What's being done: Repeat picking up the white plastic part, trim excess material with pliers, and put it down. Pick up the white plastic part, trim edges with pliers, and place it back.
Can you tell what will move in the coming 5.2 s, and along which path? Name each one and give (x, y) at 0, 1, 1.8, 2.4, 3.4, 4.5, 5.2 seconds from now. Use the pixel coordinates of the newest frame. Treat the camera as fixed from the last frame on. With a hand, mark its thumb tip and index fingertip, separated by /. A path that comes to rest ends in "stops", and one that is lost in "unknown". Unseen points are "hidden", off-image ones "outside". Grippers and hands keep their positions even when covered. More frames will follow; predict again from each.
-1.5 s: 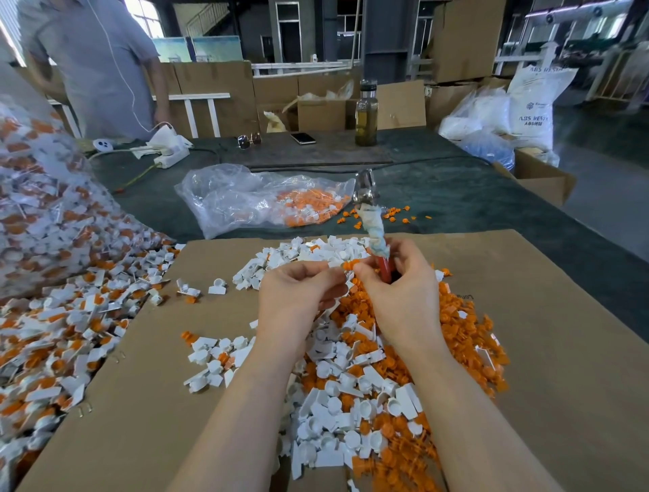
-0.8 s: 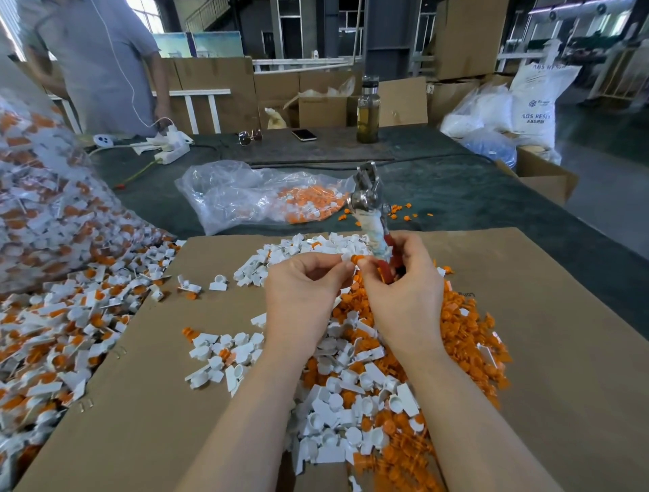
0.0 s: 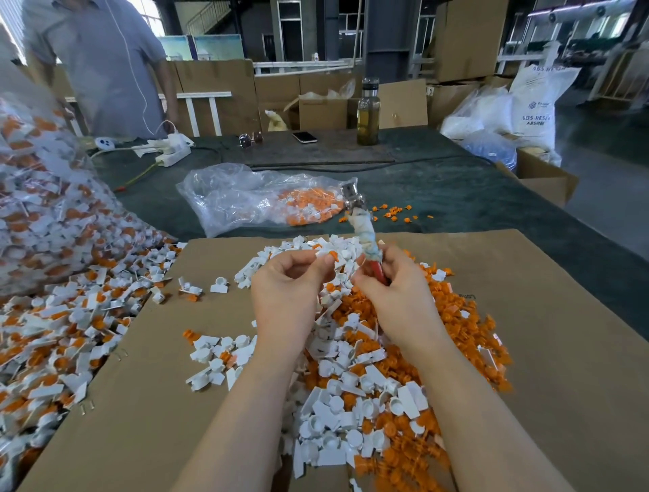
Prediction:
red-handled taped pliers: (363, 228) (356, 232) (351, 251) (336, 269) (371, 253) (352, 278) (371, 228)
white plastic part: (327, 255) (338, 261) (317, 250) (298, 243) (206, 276) (204, 281) (204, 281)
white plastic part: hidden hidden hidden hidden hidden (310, 295) (347, 279)
left hand: (329, 254)/(325, 255) (343, 259)/(340, 262) (320, 252)/(319, 253) (300, 247)/(298, 246) (211, 280)/(215, 270) (311, 295)/(308, 289) (349, 282)/(348, 273)
right hand: (353, 268)/(356, 254) (347, 262)/(351, 255) (343, 283)/(348, 271) (344, 302)/(342, 292) (371, 274)/(380, 277) (356, 294)/(372, 284) (357, 260)/(369, 254)

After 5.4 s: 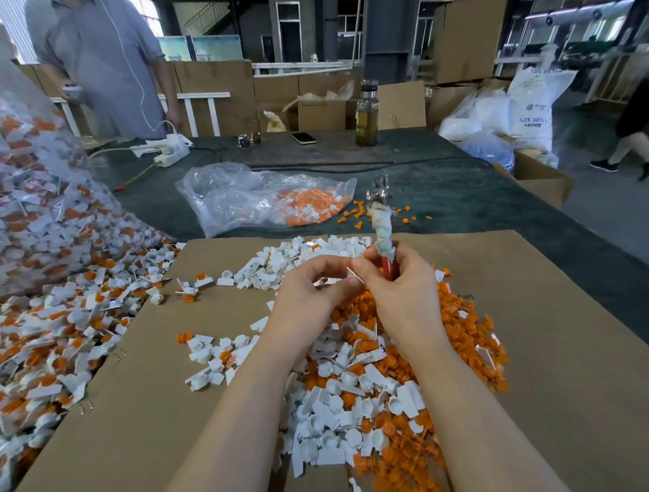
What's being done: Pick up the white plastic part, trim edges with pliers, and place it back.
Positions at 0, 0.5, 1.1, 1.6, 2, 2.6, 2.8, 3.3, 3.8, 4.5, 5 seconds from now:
red-handled taped pliers: (382, 224) (360, 233) (366, 232) (378, 226) (368, 230) (369, 229) (369, 229) (359, 234) (355, 254) (342, 271) (342, 266)
white plastic part: (354, 274) (348, 273) (345, 264) (335, 262) (337, 259) (343, 256) (345, 257) (339, 259) (311, 249) (302, 244) (294, 250)
left hand: (357, 281)/(356, 270) (350, 276)/(353, 260) (351, 268)/(356, 256) (343, 265)/(340, 260) (343, 265)/(341, 265) (349, 263)/(346, 259) (349, 262)/(346, 258) (347, 259)/(340, 260) (314, 251)/(312, 250) (305, 251)/(307, 248) (290, 251)/(292, 249)
right hand: (354, 256)/(363, 254) (350, 265)/(352, 258) (357, 260)/(362, 253) (363, 256)/(364, 250) (359, 260)/(366, 252) (359, 261)/(366, 251) (359, 262)/(366, 252) (354, 263)/(355, 254) (354, 296)/(356, 287) (355, 302)/(346, 303) (352, 297)/(352, 297)

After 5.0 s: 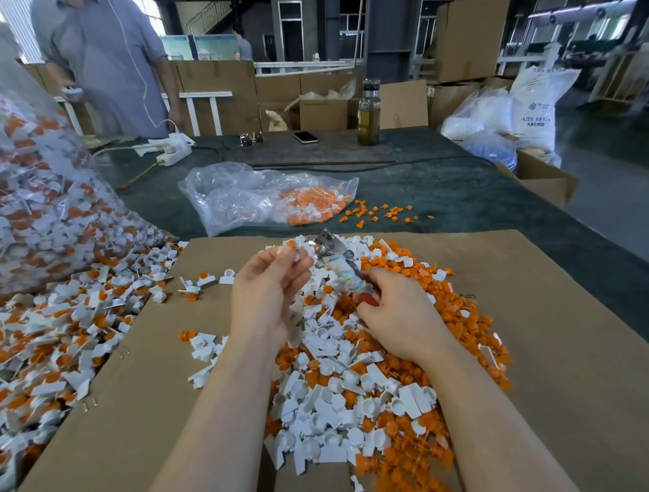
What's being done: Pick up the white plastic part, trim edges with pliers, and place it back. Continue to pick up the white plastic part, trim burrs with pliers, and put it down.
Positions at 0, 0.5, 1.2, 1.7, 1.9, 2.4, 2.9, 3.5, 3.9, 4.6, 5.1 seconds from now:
red-handled taped pliers: (345, 265) (371, 259) (364, 265) (352, 278) (352, 276) (362, 259) (371, 241) (372, 230) (372, 230) (371, 230) (365, 233)
white plastic part: (296, 249) (203, 277) hidden hidden hidden hidden hidden hidden hidden hidden hidden
white plastic part: hidden hidden hidden hidden hidden (283, 277) (317, 273) (331, 264) (339, 261) (347, 260) (348, 263)
left hand: (293, 250)/(294, 248) (208, 285)/(212, 277) (268, 312)/(294, 300) (284, 294)/(283, 289) (280, 300)/(286, 295) (296, 270)/(287, 276) (332, 281)/(321, 261) (330, 264)/(332, 262) (344, 266)/(342, 265) (353, 266)/(348, 260) (352, 267)/(351, 262)
right hand: (354, 296)/(354, 296) (379, 286)/(383, 293) (374, 288)/(381, 292) (361, 296)/(369, 289) (360, 297)/(370, 287) (362, 285)/(372, 283) (366, 271)/(370, 266) (358, 265)/(364, 250) stops

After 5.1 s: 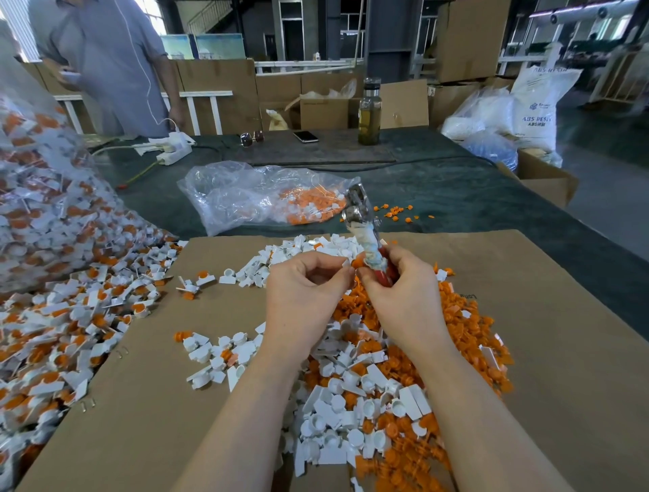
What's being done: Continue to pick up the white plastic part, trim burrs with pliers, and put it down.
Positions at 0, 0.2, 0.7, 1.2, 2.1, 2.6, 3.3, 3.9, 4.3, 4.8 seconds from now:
red-handled taped pliers: (365, 233) (365, 233) (358, 235) (355, 256) (342, 270) (351, 260) (366, 264) (356, 278) (364, 259) (366, 241)
white plastic part: (348, 263) (348, 262) (337, 259) (313, 247) (303, 242) (251, 254) hidden hidden hidden hidden
white plastic part: hidden hidden hidden hidden hidden hidden hidden hidden (309, 295) (320, 271)
left hand: (352, 267)/(351, 262) (351, 265)/(350, 260) (343, 259)/(339, 260) (317, 249)/(314, 248) (307, 248)/(305, 246) (251, 255)/(255, 254) (251, 257)/(243, 254) (324, 300)/(323, 290) (340, 309)/(338, 287) (323, 269)/(332, 263)
right hand: (359, 267)/(364, 248) (359, 265)/(364, 247) (357, 271)/(355, 250) (356, 299)/(354, 290) (353, 304)/(345, 306) (359, 294)/(356, 291) (377, 289)/(383, 297) (364, 299)/(374, 290) (365, 281)/(377, 276) (363, 272)/(370, 258)

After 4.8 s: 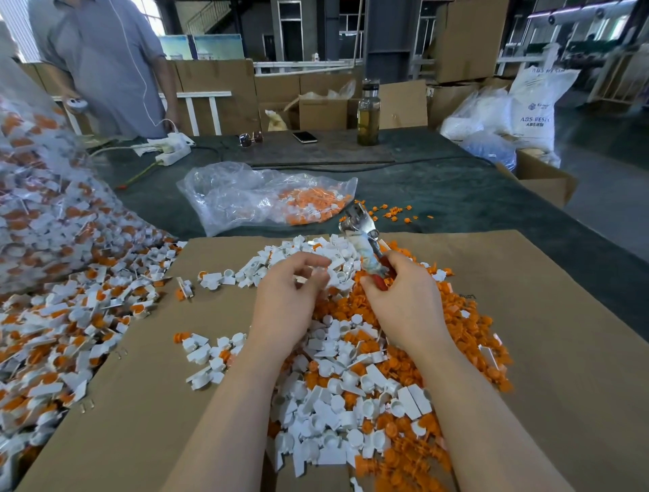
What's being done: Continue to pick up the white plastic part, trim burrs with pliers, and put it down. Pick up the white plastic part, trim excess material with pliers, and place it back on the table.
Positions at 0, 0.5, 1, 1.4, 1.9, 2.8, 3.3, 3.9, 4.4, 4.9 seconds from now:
red-handled taped pliers: (366, 241) (367, 236) (368, 231) (369, 233) (368, 232) (367, 233) (360, 241) (349, 266) (347, 262) (361, 240)
white plastic part: (319, 271) (319, 263) (333, 263) (340, 263) (348, 265) (333, 261) (336, 265) (305, 249) (308, 251) (341, 263)
left hand: (323, 269)/(332, 263) (323, 263)/(322, 251) (334, 265)/(336, 267) (343, 270)/(341, 264) (352, 268)/(353, 260) (343, 261)/(338, 260) (344, 266)/(340, 262) (313, 254)/(309, 248) (315, 253)/(311, 248) (345, 263)/(344, 260)
right hand: (362, 272)/(370, 258) (358, 268)/(364, 255) (350, 266)/(362, 249) (354, 269)/(367, 254) (353, 269)/(370, 253) (352, 263)/(359, 255) (349, 269)/(353, 253) (345, 304)/(350, 288) (343, 295)/(344, 289) (346, 265)/(356, 266)

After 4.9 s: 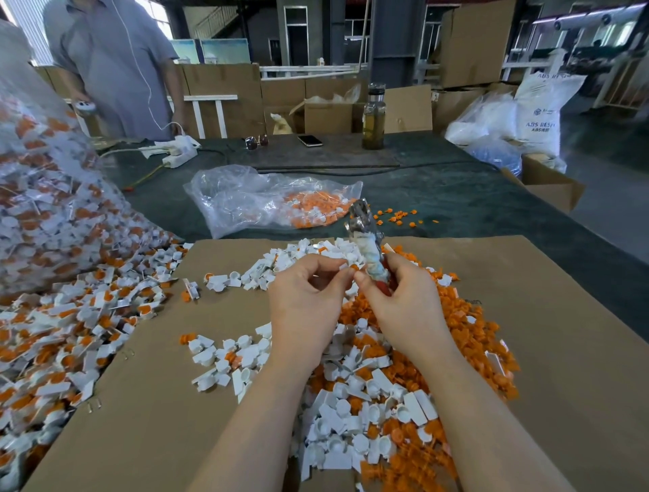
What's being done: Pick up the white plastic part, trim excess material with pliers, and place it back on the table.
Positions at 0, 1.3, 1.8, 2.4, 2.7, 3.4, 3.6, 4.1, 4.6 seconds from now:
red-handled taped pliers: (368, 243) (347, 277) (363, 266) (370, 278) (365, 283) (361, 283) (362, 285) (376, 257) (369, 242)
white plastic part: (348, 267) (308, 249) (257, 259) (183, 292) (188, 298) stops
white plastic part: hidden hidden hidden hidden hidden (308, 270) (313, 274) (322, 271) (340, 269)
left hand: (352, 266)/(350, 264) (316, 255)/(311, 249) (258, 261)/(261, 259) (212, 268)/(210, 263) (298, 301)/(285, 294) (310, 270)/(311, 259) (308, 265)/(317, 256) (329, 272)/(324, 264) (349, 276)/(344, 271)
right hand: (352, 269)/(363, 270) (355, 309)/(344, 306) (368, 294)/(370, 295) (375, 299)/(388, 301) (373, 304)/(384, 300) (373, 304)/(381, 294) (373, 306)/(383, 301) (368, 280)/(382, 271) (356, 271)/(358, 261)

